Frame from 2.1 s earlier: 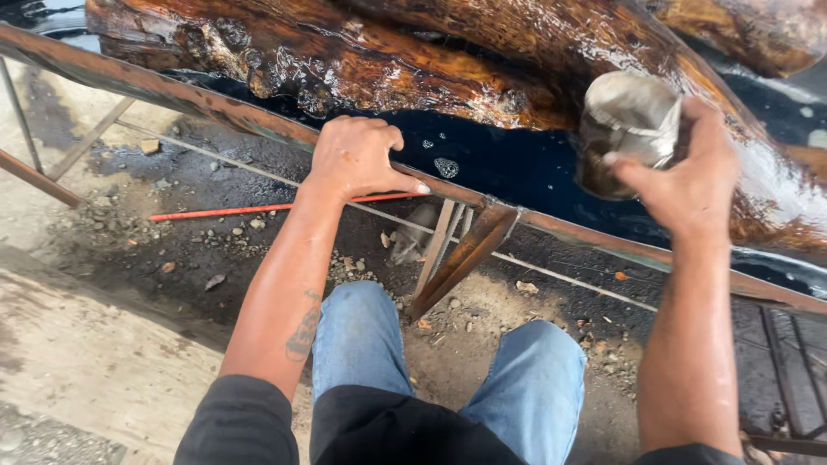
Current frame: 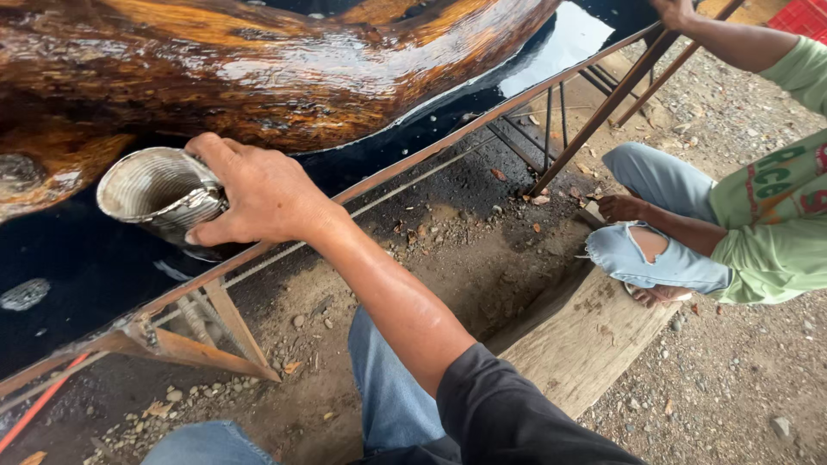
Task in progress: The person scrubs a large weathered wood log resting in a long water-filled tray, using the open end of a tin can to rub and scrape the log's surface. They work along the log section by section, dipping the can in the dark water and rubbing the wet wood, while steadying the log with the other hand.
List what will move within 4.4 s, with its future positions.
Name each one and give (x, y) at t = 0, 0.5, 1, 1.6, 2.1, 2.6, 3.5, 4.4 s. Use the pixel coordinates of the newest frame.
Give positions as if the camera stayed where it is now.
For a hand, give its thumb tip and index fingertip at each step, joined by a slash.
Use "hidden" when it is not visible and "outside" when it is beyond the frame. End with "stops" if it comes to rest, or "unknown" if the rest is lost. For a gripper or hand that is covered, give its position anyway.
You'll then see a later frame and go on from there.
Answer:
dented ribbed tin can: (165, 200) (166, 195) (184, 193) (244, 168) (194, 207) (124, 259) outside outside
right hand: (196, 235)/(193, 147) (195, 233)/(197, 141) (216, 227)/(204, 139) (270, 202)/(238, 124) (237, 227)/(180, 175) (177, 270)/(115, 215) outside outside

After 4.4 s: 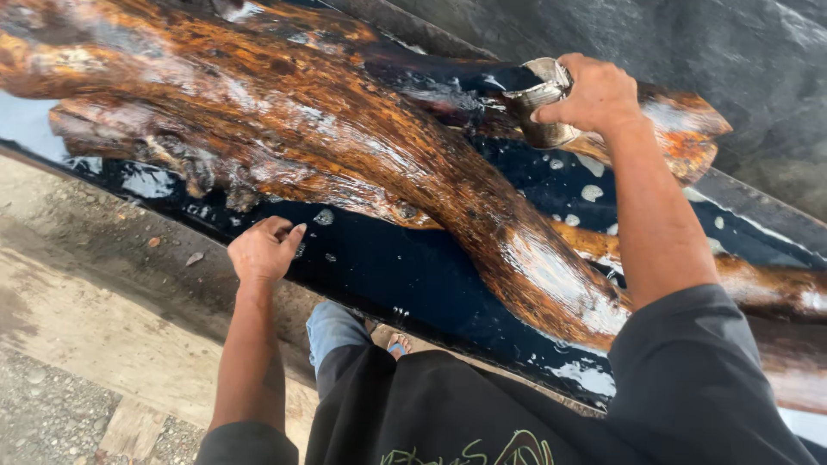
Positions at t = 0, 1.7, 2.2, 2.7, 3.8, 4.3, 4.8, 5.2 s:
dented ribbed tin can: (544, 102) (757, 151) (761, 158) hidden (566, 188) (696, 180) (757, 159) (759, 149)
right hand: (539, 119)/(561, 65) (734, 151)/(780, 144) (736, 156)/(776, 149) unknown

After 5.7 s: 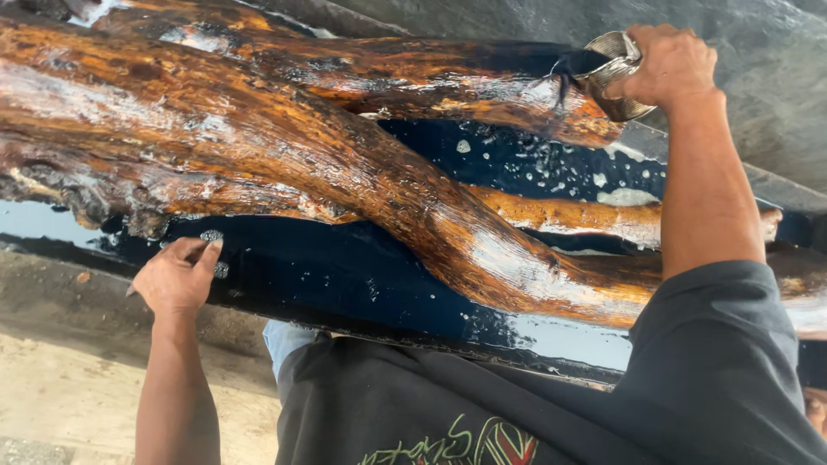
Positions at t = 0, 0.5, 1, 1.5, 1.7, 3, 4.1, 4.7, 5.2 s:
dented ribbed tin can: (612, 75) (515, 57) (538, 120) (504, 167) (497, 157) (644, 114) (664, 152) (648, 199) (604, 234)
left hand: (222, 235)/(205, 236) (220, 233)/(205, 237) (217, 236)/(205, 240) (216, 244)/(202, 247) stops
right hand: (606, 94)/(631, 31) (515, 85)/(517, 17) (544, 151)/(557, 93) (518, 186)/(518, 141) (502, 171)/(500, 132) (641, 129)/(686, 90) (649, 161)/(697, 128) (644, 218)/(673, 173) (601, 257)/(606, 211)

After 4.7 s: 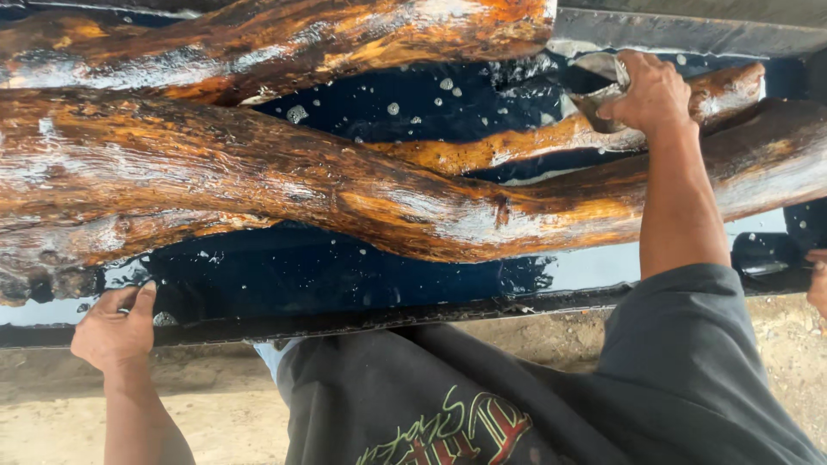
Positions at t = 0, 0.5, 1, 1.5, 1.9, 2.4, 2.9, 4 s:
dented ribbed tin can: (598, 90) (560, 143) (471, 112) (410, 96) (397, 103) (536, 145) (668, 205) (463, 200)
right hand: (597, 114)/(619, 52) (562, 169)/(557, 117) (484, 137)/(478, 83) (417, 106)/(399, 65) (403, 127)/(400, 68) (546, 177)/(563, 113) (676, 238)/(699, 178) (470, 222)/(461, 160)

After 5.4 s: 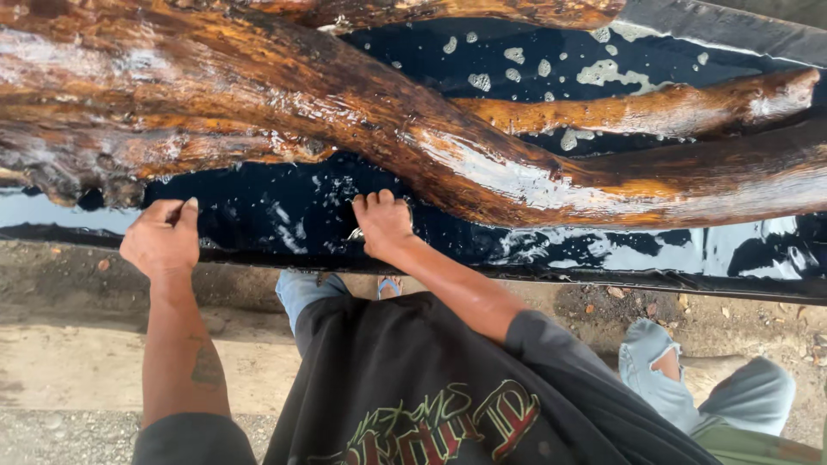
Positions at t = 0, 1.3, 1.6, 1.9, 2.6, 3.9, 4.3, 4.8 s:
dented ribbed tin can: (368, 230) (540, 228) (489, 193) (426, 146) (553, 211) (453, 194) (313, 217) (291, 209)
left hand: (194, 198)/(181, 205) (192, 205)/(180, 209) (194, 199)/(181, 205) (194, 196)/(185, 204) (193, 199)/(181, 205) (227, 219)/(194, 202) (352, 255)/(278, 212) (293, 242)/(263, 186)
right hand: (370, 245)/(361, 199) (531, 248)/(572, 196) (489, 221)/(520, 159) (428, 170)/(448, 97) (546, 222)/(578, 167) (449, 226)/(482, 183) (305, 272)/(349, 195) (363, 247)/(369, 223)

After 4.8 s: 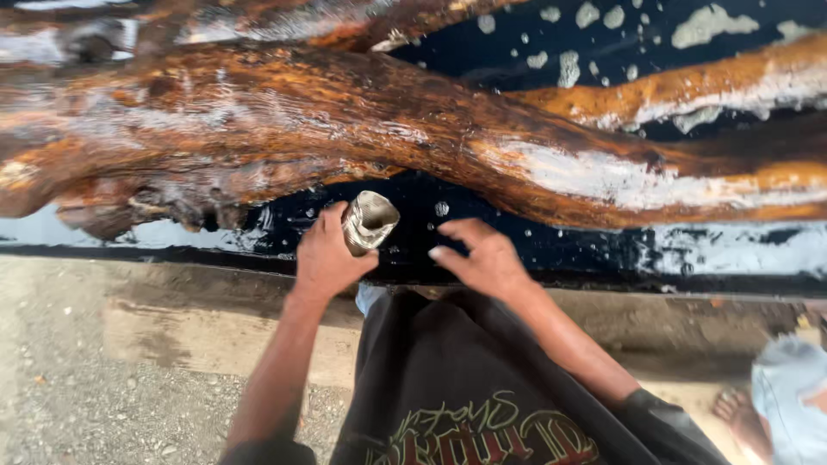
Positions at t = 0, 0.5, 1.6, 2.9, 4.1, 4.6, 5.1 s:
dented ribbed tin can: (368, 222) (375, 236) (374, 154) outside (49, 162) (221, 136) (323, 214)
left hand: (373, 253)/(342, 203) (362, 255)/(377, 209) (368, 186)/(357, 96) outside (58, 186)/outside (219, 168)/(195, 83) (311, 241)/(320, 181)
right hand: (438, 255)/(444, 230) (507, 242)/(515, 259) (518, 232)/(528, 244) (526, 224)/(540, 230) (523, 226)/(539, 235) (517, 225)/(527, 237) (519, 234)/(526, 246)

